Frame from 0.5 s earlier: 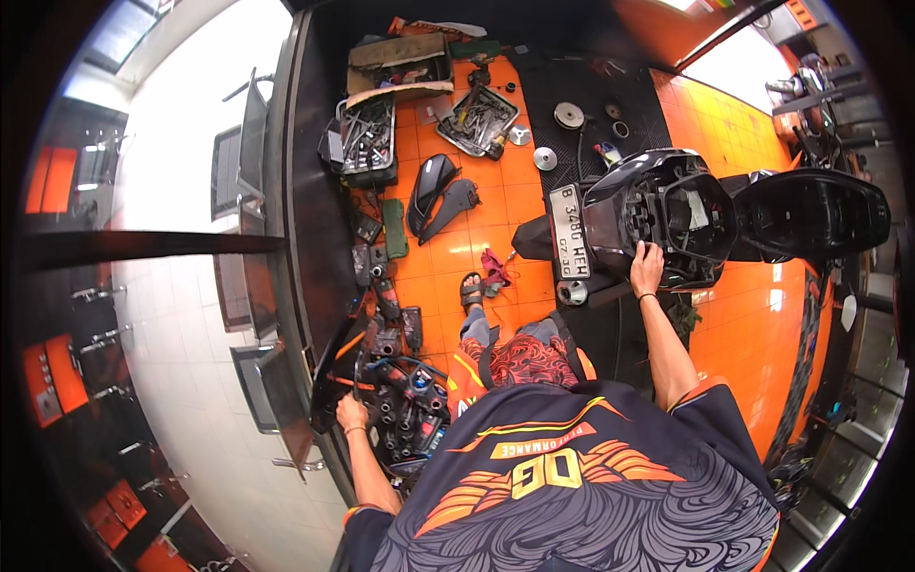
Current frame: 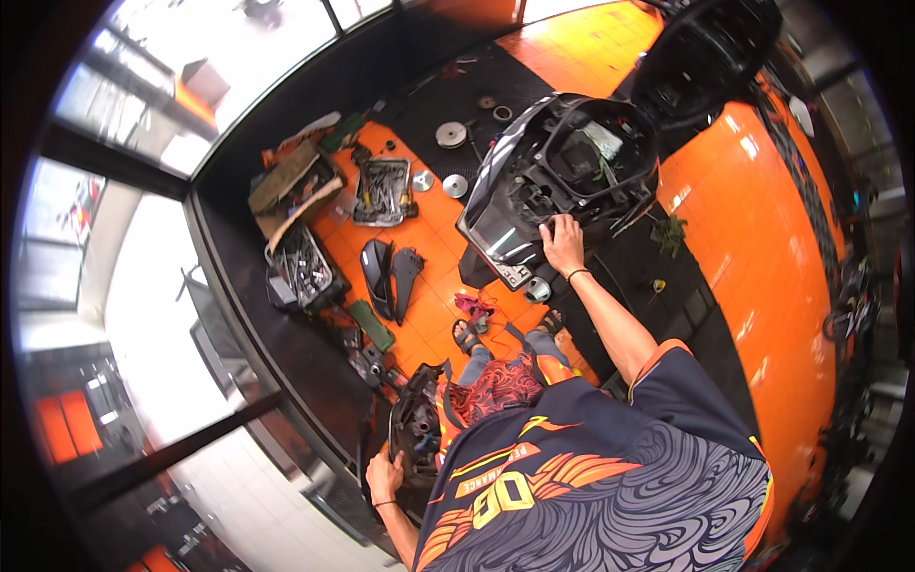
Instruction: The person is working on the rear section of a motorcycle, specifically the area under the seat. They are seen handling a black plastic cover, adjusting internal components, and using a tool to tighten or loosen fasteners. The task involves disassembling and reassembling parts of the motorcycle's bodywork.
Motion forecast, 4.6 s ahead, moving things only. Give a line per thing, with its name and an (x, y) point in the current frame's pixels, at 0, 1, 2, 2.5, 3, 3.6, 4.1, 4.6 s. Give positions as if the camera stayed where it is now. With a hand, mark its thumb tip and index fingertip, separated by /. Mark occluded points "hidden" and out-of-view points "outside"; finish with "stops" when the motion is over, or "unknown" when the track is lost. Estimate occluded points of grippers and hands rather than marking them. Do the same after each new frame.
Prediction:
black plastic rear body cover: (412, 422) (398, 270) (491, 229) (501, 230) (492, 235) (497, 231) stops
left hand: (401, 453)/(391, 456) (377, 296)/(383, 304) (463, 245)/(473, 260) (469, 240)/(475, 258) (468, 242)/(471, 262) (471, 225)/(470, 244) (475, 226)/(471, 245) (464, 204)/(438, 192)
right hand: (542, 228)/(554, 220) (580, 251)/(583, 227) (607, 216)/(616, 212) (614, 216)/(628, 217) (608, 246)/(620, 249) (595, 249)/(616, 243) stops

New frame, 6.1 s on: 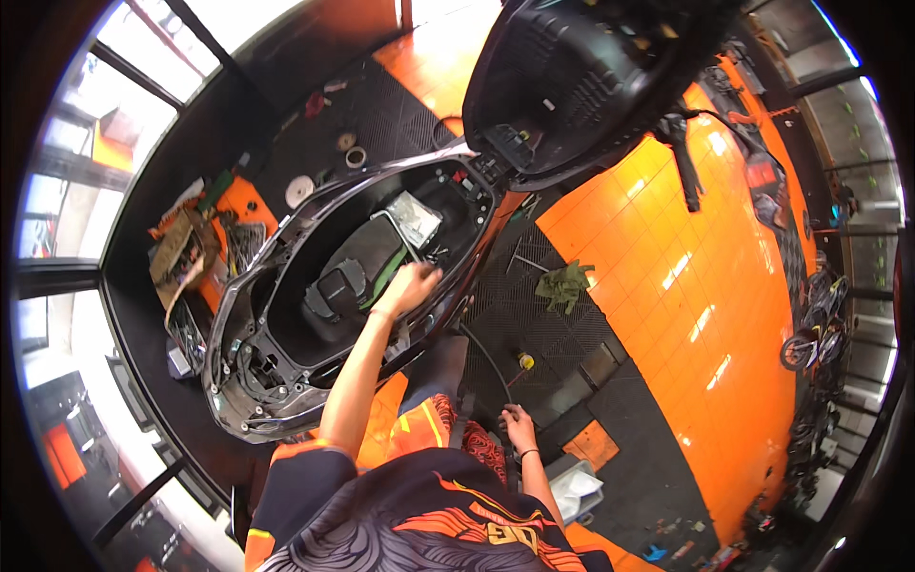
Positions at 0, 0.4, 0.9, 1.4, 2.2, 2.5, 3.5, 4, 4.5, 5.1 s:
left hand: (442, 275)/(434, 277) (434, 270)/(434, 269) (422, 272)/(415, 266) (419, 276)/(415, 269) (434, 266)/(435, 261) (470, 236)/(463, 235) (482, 220)/(476, 220) stops
right hand: (507, 412)/(507, 406) (555, 412)/(553, 410) (528, 391)/(526, 389) (527, 396)/(527, 394) (512, 408)/(512, 406) (513, 405)/(513, 403) (509, 400)/(507, 398) (516, 395)/(515, 393) stops

